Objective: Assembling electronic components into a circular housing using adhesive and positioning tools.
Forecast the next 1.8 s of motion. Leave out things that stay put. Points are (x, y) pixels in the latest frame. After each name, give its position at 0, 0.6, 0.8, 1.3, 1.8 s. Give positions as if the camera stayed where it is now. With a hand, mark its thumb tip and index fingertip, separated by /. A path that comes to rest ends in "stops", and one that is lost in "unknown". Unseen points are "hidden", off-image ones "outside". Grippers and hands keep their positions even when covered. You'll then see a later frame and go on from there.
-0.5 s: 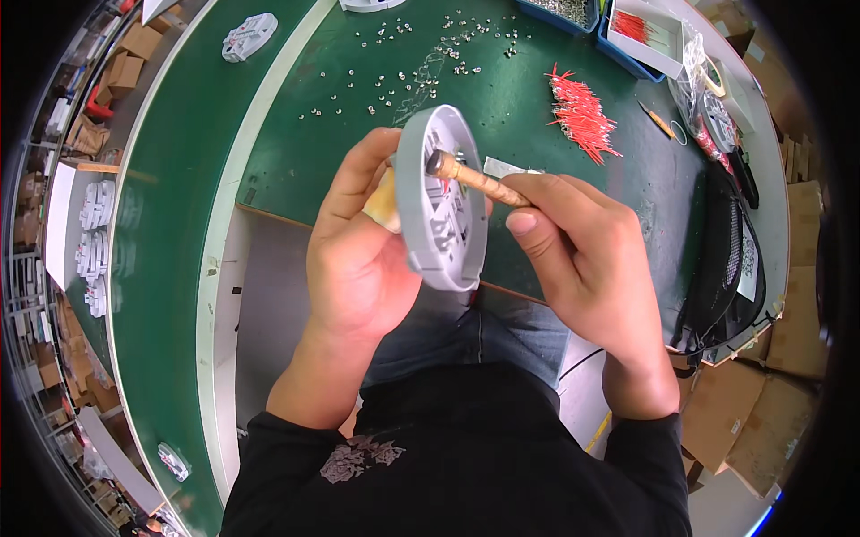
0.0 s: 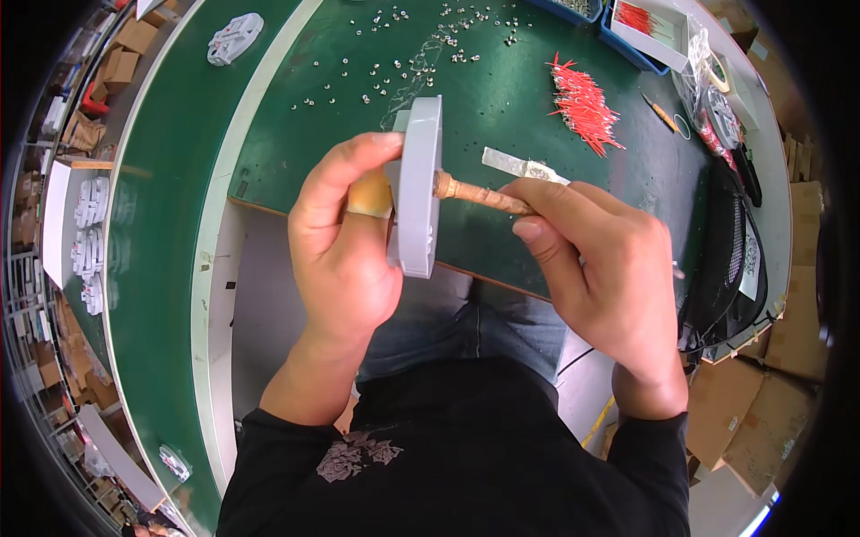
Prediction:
gray circular plastic housing: (418, 188) (149, 205) hidden hidden hidden
wooden stick tool: (486, 197) (596, 73) (575, 74) (556, 82) (490, 97)
gray circular plastic housing: (235, 39) (235, 39) (235, 39) (233, 54) (182, 54)
left hand: (387, 194)/(385, 138) (140, 166)/(142, 145) (188, 94)/(187, 65) (234, 63)/(229, 43) (181, 65)/(168, 58)
right hand: (529, 225)/(524, 197) (606, 109)/(609, 109) (592, 102)/(597, 104) (572, 110)/(580, 106) (518, 135)/(538, 136)

